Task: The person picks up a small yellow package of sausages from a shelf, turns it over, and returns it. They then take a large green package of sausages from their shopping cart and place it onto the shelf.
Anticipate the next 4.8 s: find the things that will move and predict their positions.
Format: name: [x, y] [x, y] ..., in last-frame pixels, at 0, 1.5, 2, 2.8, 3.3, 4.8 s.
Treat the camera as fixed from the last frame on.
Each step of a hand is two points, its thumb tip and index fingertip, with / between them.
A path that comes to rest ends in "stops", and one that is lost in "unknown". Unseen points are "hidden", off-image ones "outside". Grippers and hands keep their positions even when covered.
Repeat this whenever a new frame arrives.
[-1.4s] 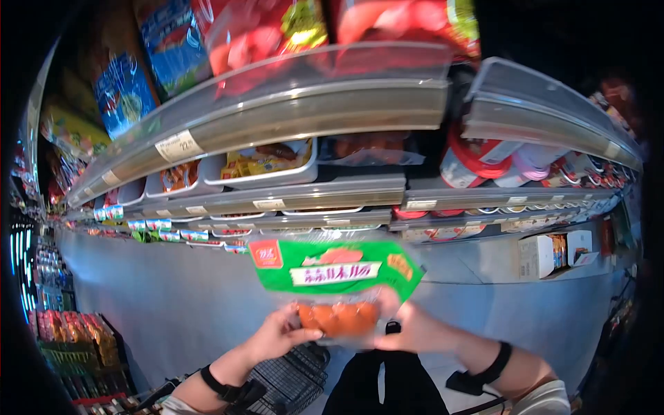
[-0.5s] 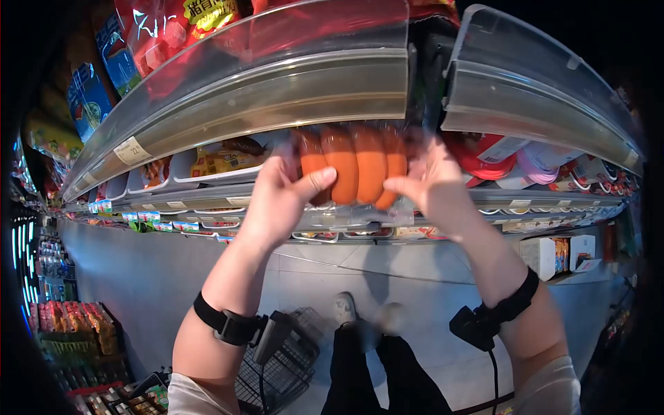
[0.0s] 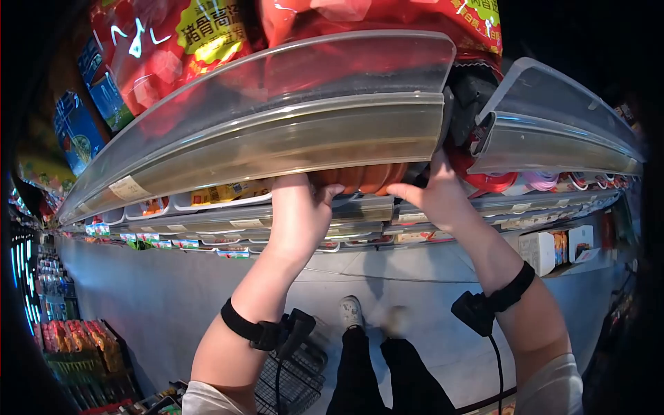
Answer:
green-topped sausage pack: [358, 178] [347, 150] [345, 148] [347, 131] hidden [336, 164]
green-topped sausage pack: hidden hidden hidden [203, 406] [203, 406] outside
left hand: [331, 187]/[318, 160] [324, 176]/[298, 145] [331, 205]/[305, 169] outside/[214, 406] outside outside
right hand: [398, 188]/[413, 145] [377, 162]/[395, 116] [375, 153]/[392, 105] [361, 138]/[381, 109] [418, 127]/[429, 113] [196, 400]/[199, 396]

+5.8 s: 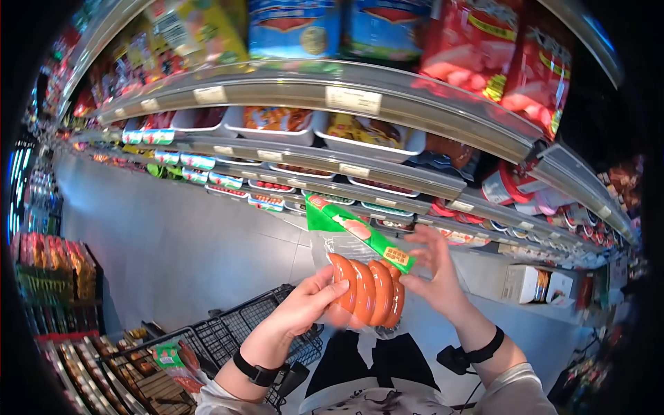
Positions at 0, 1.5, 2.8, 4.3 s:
green-topped sausage pack: [361, 272] [452, 214] [456, 169] [449, 135]
left hand: [348, 286]/[356, 271] [435, 238]/[423, 205] [453, 180]/[449, 153] [450, 183]/[444, 151]
right hand: [404, 270]/[415, 232] [475, 228]/[468, 208] [468, 169]/[473, 147] [457, 150]/[481, 126]

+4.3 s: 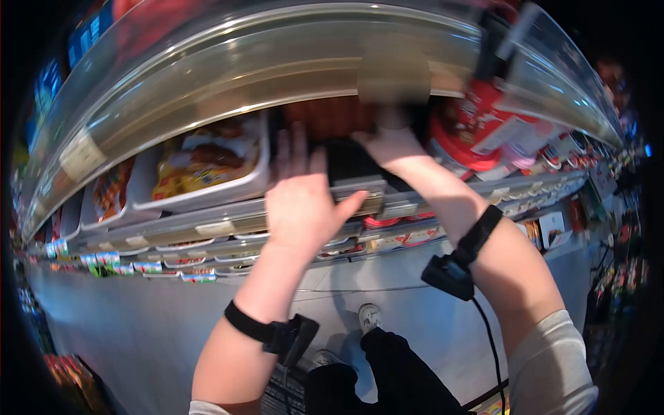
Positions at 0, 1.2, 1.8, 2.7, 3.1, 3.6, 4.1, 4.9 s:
green-topped sausage pack: [327, 117] [337, 132] hidden hidden [325, 143] [325, 143] [325, 143] hidden
green-topped sausage pack: hidden hidden hidden hidden hidden hidden [266, 357] [360, 148]
left hand: [355, 192]/[322, 145] [295, 361]/[277, 321] outside unknown
right hand: [352, 134]/[376, 82] [359, 147]/[400, 94] outside/[120, 406] unknown

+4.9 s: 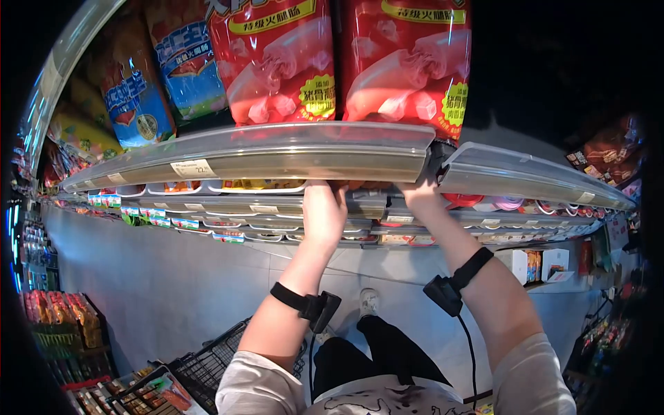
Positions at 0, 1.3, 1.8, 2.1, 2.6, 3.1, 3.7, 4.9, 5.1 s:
green-topped sausage pack: [368, 186] hidden [348, 180] hidden hidden hidden hidden [344, 183] [344, 183]
green-topped sausage pack: [171, 394] [171, 394] [171, 394] [171, 396] [172, 399] [175, 397] [186, 399] [185, 356] [243, 332]
left hand: [342, 187]/[328, 172] [360, 215]/[342, 181] [267, 305]/[258, 276] [148, 366]/[146, 353] [180, 400]/[180, 404] [175, 403]/[171, 411] [185, 407]/[181, 410] [159, 368]/[174, 352] [222, 355]/[226, 323]
right hand: [389, 179]/[398, 159] [366, 173]/[376, 156] [368, 188]/[393, 152] [366, 209]/[389, 179] [223, 331]/[210, 317] [214, 355]/[208, 350] [222, 361]/[215, 357] [213, 380]/[215, 347] [277, 361]/[282, 325]

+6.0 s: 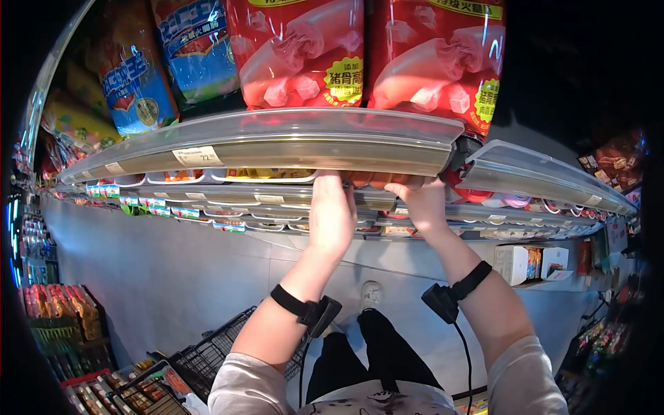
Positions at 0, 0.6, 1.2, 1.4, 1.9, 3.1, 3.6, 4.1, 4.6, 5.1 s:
green-topped sausage pack: [373, 181] [369, 176] [364, 172] [363, 170] [359, 168] hidden hidden hidden hidden hidden
green-topped sausage pack: [176, 381] [176, 381] [176, 381] [176, 381] [176, 381] [173, 380] [191, 385] [187, 391] [172, 404] [173, 382]
left hand: [351, 190]/[338, 164] [373, 211]/[356, 167] [375, 209]/[352, 164] [371, 219]/[349, 174] [294, 309]/[276, 279] [170, 383]/[170, 388] [187, 392]/[183, 393] [173, 392]/[176, 399] [160, 408]/[170, 409] [138, 396]/[158, 388]
right hand: [386, 187]/[407, 167] [387, 174]/[397, 159] [388, 160]/[392, 143] [381, 166]/[388, 147] [380, 173]/[397, 144] [211, 356]/[205, 348] [223, 359]/[218, 353] [253, 353]/[251, 346] [238, 359]/[237, 353] [173, 412]/[175, 377]

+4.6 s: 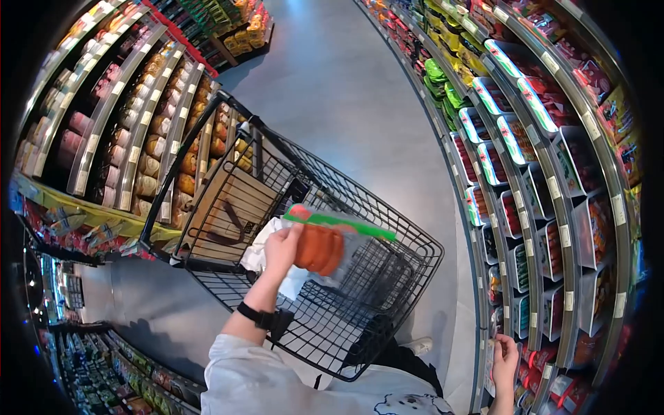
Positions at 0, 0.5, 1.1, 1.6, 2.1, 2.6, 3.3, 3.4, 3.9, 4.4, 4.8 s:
green-topped sausage pack: [324, 245] [516, 327] [516, 366] [527, 366] [559, 368] [570, 350] [568, 348] [568, 347] [573, 347] [575, 358] hidden
left hand: [300, 224]/[300, 234] [511, 311]/[509, 320] [534, 360]/[546, 333] [554, 362]/[547, 354] [572, 372]/[576, 363] [583, 355]/[589, 350] [578, 343]/[581, 341] [579, 343]/[583, 340] [583, 356]/[594, 348] [589, 361]/[596, 354] [595, 357]/[599, 351]
right hand: [497, 344]/[498, 339] [518, 368]/[527, 334] [531, 399]/[532, 372] [546, 405]/[548, 388] [558, 401]/[557, 391] [573, 366]/[576, 365] [577, 361]/[581, 361] [574, 358]/[580, 358] [577, 359]/[580, 360] [584, 370]/[591, 369] [592, 360]/[599, 356]

